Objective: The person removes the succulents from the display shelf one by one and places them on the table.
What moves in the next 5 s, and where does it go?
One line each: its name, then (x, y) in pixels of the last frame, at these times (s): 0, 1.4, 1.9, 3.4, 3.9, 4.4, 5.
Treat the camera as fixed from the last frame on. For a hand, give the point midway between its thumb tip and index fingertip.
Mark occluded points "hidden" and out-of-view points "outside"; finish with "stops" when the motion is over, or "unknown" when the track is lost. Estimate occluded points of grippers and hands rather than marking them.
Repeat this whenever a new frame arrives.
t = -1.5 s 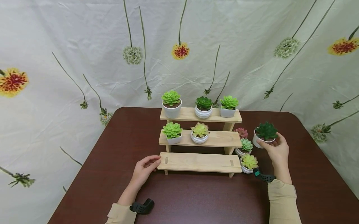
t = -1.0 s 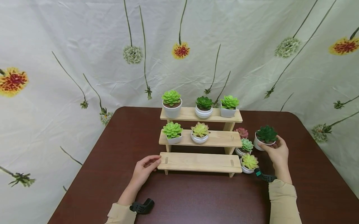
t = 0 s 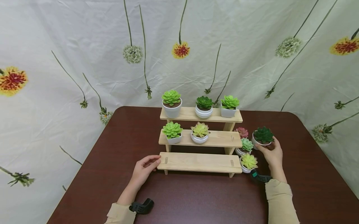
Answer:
right hand: (256, 139) (262, 132) (257, 129) (224, 125) (213, 128) (201, 130) (195, 132)

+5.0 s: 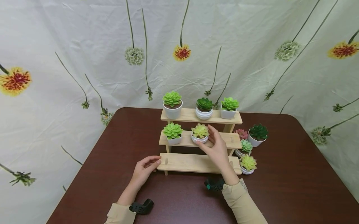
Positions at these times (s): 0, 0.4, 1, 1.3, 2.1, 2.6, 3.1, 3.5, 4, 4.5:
pale yellow succulent in ribbed white pot: (200, 134) (202, 135) (216, 133) (224, 132) (247, 132) (257, 135) (263, 139) (266, 144) (264, 147) (263, 149)
right hand: (196, 133) (197, 134) (211, 131) (219, 130) (242, 132) (252, 133) (258, 138) (261, 143) (259, 146) (257, 148)

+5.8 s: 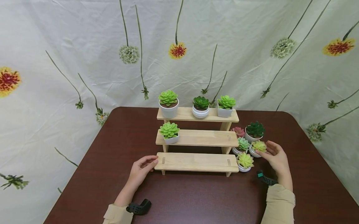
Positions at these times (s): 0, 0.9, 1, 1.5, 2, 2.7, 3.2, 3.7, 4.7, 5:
right hand: (255, 145) (260, 134) (259, 134) (248, 131) (237, 129) (218, 128) (201, 130) (187, 132) (170, 133) (167, 133)

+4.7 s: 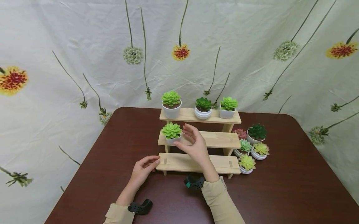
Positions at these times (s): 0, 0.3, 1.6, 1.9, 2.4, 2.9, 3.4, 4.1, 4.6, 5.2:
lime green rosette succulent in square white pot: (172, 133) (172, 133) (181, 132) (185, 131) (196, 132) (207, 133) (218, 136) (235, 142) (247, 148) (264, 156)
right hand: (173, 133) (169, 133) (174, 130) (178, 130) (188, 131) (200, 132) (211, 135) (228, 141) (241, 147) (258, 156)

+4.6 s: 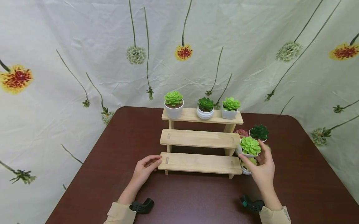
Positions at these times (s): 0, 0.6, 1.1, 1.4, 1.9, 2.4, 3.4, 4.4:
lime green rosette succulent in square white pot: (249, 148) (266, 156) (271, 164) (271, 165) (268, 165) (266, 167) (270, 168) (270, 168)
right hand: (242, 147) (259, 157) (265, 162) (265, 163) (262, 163) (259, 164) (263, 162) (259, 139)

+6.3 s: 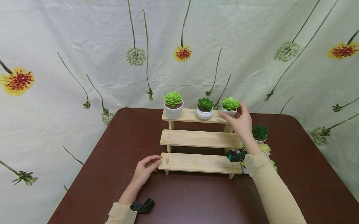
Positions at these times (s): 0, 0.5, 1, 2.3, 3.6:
small green succulent in square white pot: (230, 108) (230, 108) (236, 111) (276, 124) (282, 137)
right hand: (222, 107) (222, 107) (225, 110) (267, 122) (274, 134)

